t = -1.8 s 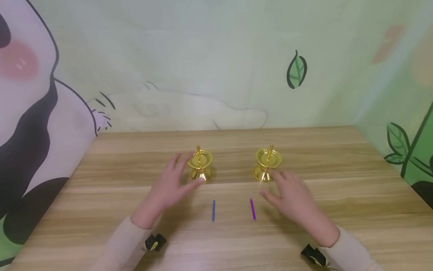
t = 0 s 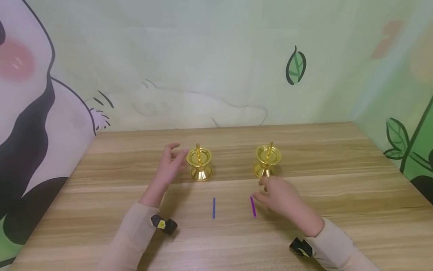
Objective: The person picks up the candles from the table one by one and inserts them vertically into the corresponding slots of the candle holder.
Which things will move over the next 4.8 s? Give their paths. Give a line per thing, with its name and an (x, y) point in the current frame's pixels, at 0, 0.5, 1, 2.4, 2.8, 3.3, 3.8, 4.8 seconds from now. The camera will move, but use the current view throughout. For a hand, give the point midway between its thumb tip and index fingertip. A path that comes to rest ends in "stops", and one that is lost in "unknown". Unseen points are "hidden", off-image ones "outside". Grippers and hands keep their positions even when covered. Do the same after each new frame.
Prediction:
purple candle: (253, 206) (253, 206) (253, 206) (256, 200) (258, 198) (258, 194) (253, 187) (240, 168)
left hand: (184, 145) (187, 152) (190, 156) stops
right hand: (251, 186) (250, 192) (250, 198) (256, 198) (256, 196) (255, 194) (248, 187) (234, 168)

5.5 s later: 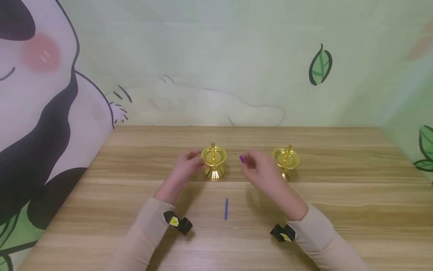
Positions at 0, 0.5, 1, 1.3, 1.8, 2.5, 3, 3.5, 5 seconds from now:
purple candle: (243, 160) (234, 155) (227, 149) (225, 147) (220, 142) (217, 138) (215, 135) stops
right hand: (237, 161) (230, 156) (222, 150) (220, 147) (216, 143) (214, 137) (212, 134) stops

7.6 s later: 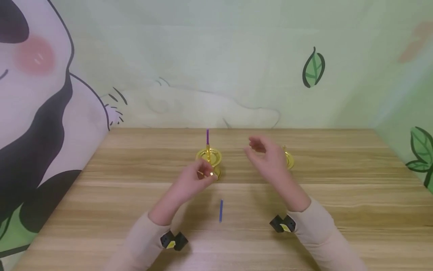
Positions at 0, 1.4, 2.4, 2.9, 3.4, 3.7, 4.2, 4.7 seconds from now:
blue candle: (221, 211) (221, 211) (221, 211) (221, 209) (221, 207) (221, 208) (219, 203) (221, 198)
left hand: (212, 172) (216, 187) (220, 202) (220, 202) (216, 204) (215, 206) (216, 201) (218, 197)
right hand: (242, 143) (283, 149) (284, 155) stops

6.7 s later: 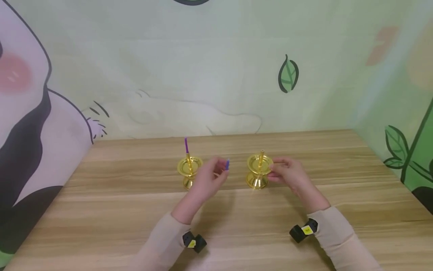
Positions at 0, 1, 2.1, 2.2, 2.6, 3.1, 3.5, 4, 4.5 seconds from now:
blue candle: (227, 166) (242, 152) (252, 141) (253, 141) (258, 139) (261, 139) stops
left hand: (225, 166) (239, 153) (248, 142) (249, 142) (253, 140) (257, 140) stops

